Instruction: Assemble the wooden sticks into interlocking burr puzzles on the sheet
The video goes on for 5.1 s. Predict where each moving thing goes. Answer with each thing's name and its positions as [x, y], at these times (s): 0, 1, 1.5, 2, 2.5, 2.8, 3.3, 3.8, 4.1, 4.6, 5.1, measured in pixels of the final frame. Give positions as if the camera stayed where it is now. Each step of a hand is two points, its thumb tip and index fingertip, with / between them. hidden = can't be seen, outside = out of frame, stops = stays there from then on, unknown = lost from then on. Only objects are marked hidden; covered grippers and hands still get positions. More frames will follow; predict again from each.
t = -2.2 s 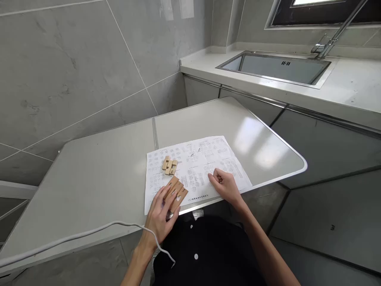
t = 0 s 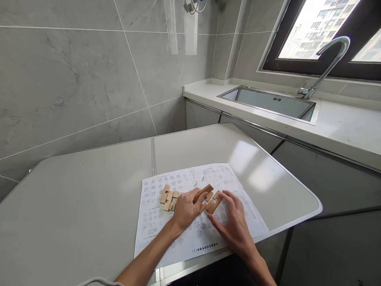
brown slotted wooden slat: [203, 193] [202, 188] [206, 191] [207, 192] [207, 194] [208, 194] [212, 196] [216, 202] [215, 199] [208, 190] [219, 203]
brown notched wooden slat: [214, 202] [217, 201] [219, 201] [219, 201] [221, 202] [221, 202] [217, 210] [218, 219] [217, 212] [216, 206] [214, 197]
left hand: [206, 192]/[204, 202] [203, 189]/[204, 195] [202, 193]/[208, 197] [206, 193]/[209, 197] [208, 194]/[211, 197] [208, 194]/[212, 196] [212, 201]/[217, 193] [213, 207]/[220, 197] [212, 203]/[219, 194] [207, 194]/[213, 185] [214, 209]/[223, 199]
right hand: [212, 212]/[219, 194] [216, 211]/[223, 197] [217, 210]/[225, 196] [218, 210]/[225, 196] [220, 212]/[221, 197] [221, 211]/[218, 205] [220, 213]/[213, 214] [220, 214]/[213, 215] [219, 213]/[215, 212] [218, 216]/[216, 207] [219, 214]/[217, 209]

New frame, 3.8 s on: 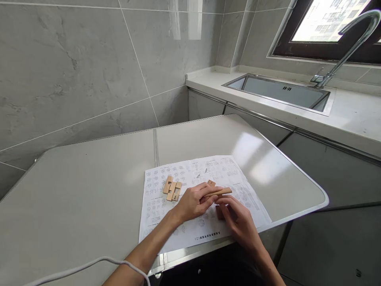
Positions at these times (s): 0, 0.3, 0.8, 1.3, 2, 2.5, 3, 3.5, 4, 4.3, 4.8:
brown slotted wooden slat: [218, 192] [218, 190] [211, 181] [221, 194] [221, 193] [211, 181] [210, 180] [210, 180] [210, 181] [212, 183] [220, 194]
brown notched wooden slat: [220, 209] [219, 202] [218, 197] [216, 188] [219, 188] [210, 179] [209, 179] [209, 179] [208, 179] [211, 181] [217, 193]
brown notched wooden slat: [211, 184] [211, 184] [211, 184] [211, 184] [211, 184] [211, 184] [212, 200] [217, 197] [223, 199] [223, 202] [241, 198]
left hand: [216, 198]/[222, 188] [214, 193]/[221, 185] [209, 185]/[215, 176] [216, 199]/[226, 189] [216, 198]/[219, 194] [206, 181]/[208, 181] [205, 181]/[207, 180] [206, 181]/[207, 181] [206, 181]/[207, 181] [207, 182]/[209, 182] [215, 190]/[216, 192]
right hand: [222, 204]/[215, 205] [221, 203]/[217, 202] [220, 206]/[218, 197] [221, 204]/[219, 200] [221, 204]/[222, 201] [214, 207]/[214, 192] [209, 208]/[212, 200] [220, 203]/[218, 199] [221, 199]/[221, 191] [218, 200]/[221, 201] [239, 195]/[234, 200]

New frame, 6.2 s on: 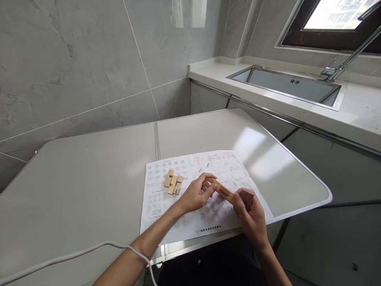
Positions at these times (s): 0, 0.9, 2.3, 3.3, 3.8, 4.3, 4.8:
brown notched wooden slat: [218, 191] [222, 186] [214, 199] [222, 194] [219, 197] [216, 199] [215, 199]
brown notched wooden slat: [246, 198] [246, 194] [223, 207] [220, 207] [221, 210] [223, 209] [224, 207]
left hand: [218, 185]/[218, 181] [217, 184]/[212, 177] [219, 187]/[218, 191] [216, 183]/[217, 188] [217, 184]/[218, 190] stops
right hand: [236, 194]/[236, 198] [243, 193]/[238, 195] [227, 207]/[218, 200] [222, 212]/[214, 209] [223, 212]/[217, 209] [226, 212]/[219, 207] [227, 210]/[221, 209]

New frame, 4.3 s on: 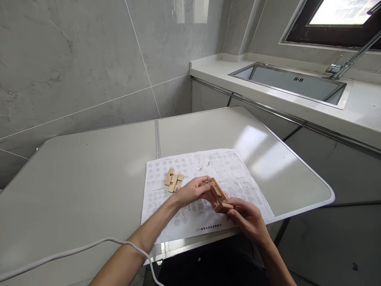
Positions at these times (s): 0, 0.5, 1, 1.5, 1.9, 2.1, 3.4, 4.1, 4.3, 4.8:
brown slotted wooden slat: [218, 191] [218, 191] [219, 191] [219, 191] [218, 190] [218, 190] [219, 193] [227, 202] [227, 207] [225, 207]
brown notched wooden slat: [217, 197] [216, 197] [216, 197] [216, 196] [216, 196] [216, 196] [225, 206] [226, 199] [226, 204] [224, 204]
brown notched wooden slat: [224, 207] [225, 206] [225, 206] [225, 205] [226, 204] [227, 204] [233, 200] [244, 193] stops
left hand: [216, 183]/[218, 190] [217, 185]/[217, 190] [216, 184]/[217, 189] [217, 184]/[217, 190] [217, 184]/[217, 190] [217, 184]/[217, 190] [222, 189]/[218, 193] [220, 194]/[221, 194] [220, 198]/[221, 197] [218, 196]/[220, 198]
right hand: [226, 210]/[220, 206] [227, 209]/[222, 207] [227, 210]/[222, 205] [228, 209]/[222, 204] [229, 207]/[223, 203] [229, 207]/[223, 203] [236, 200]/[228, 197] [249, 192]/[241, 193] [248, 192]/[238, 195] [246, 191]/[238, 193]

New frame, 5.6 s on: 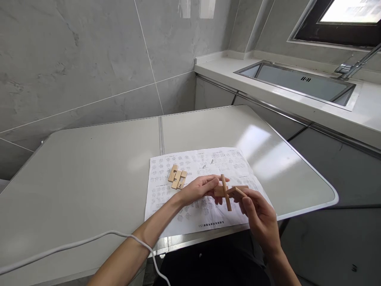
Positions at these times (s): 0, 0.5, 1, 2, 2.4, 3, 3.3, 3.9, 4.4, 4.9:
brown slotted wooden slat: [226, 193] [225, 186] [226, 188] [226, 218] [226, 221] [225, 211] [233, 212] [231, 212] [230, 209] [236, 194]
brown notched wooden slat: [230, 191] [234, 189] [235, 192] [239, 230] [238, 234] [239, 217] [238, 221] [235, 224] [237, 224] [241, 199]
brown notched wooden slat: [241, 194] [253, 194] [252, 184] [235, 204] [235, 212] [232, 203] [232, 209] [229, 214] [228, 216] [231, 194]
left hand: [222, 180]/[233, 184] [225, 184]/[227, 186] [226, 186]/[223, 187] [227, 212]/[227, 211] [226, 214]/[228, 213] [226, 199]/[228, 199] [228, 203]/[228, 201] [229, 208]/[227, 205] [228, 204]/[227, 201] [221, 180]/[222, 181]
right hand: [243, 197]/[236, 193] [259, 193]/[251, 194] [259, 191]/[254, 189] [237, 196]/[236, 209] [234, 202]/[224, 204] [237, 190]/[234, 195] [237, 197]/[232, 202] [232, 203]/[231, 209] [233, 206]/[234, 211] [240, 188]/[238, 194]

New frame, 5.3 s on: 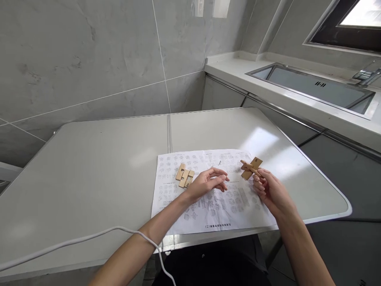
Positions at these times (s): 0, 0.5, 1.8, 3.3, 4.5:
brown slotted wooden slat: [252, 168] [251, 154] stops
brown notched wooden slat: [251, 168] [251, 155] stops
brown notched wooden slat: [249, 168] [250, 154] stops
pale notched wooden pieces: [183, 175] [183, 175] [183, 175] [178, 178] [195, 158]
pale notched wooden slat: [190, 179] [190, 179] [190, 179] [184, 177] [215, 143]
left hand: [228, 178]/[228, 177] [228, 181]/[228, 181] [227, 179]/[225, 179] [193, 184]/[194, 167] [211, 164]/[205, 149]
right hand: [256, 169]/[259, 174] [254, 171]/[264, 161] [238, 193]/[233, 193] [224, 186]/[220, 189] [209, 141]/[210, 150]

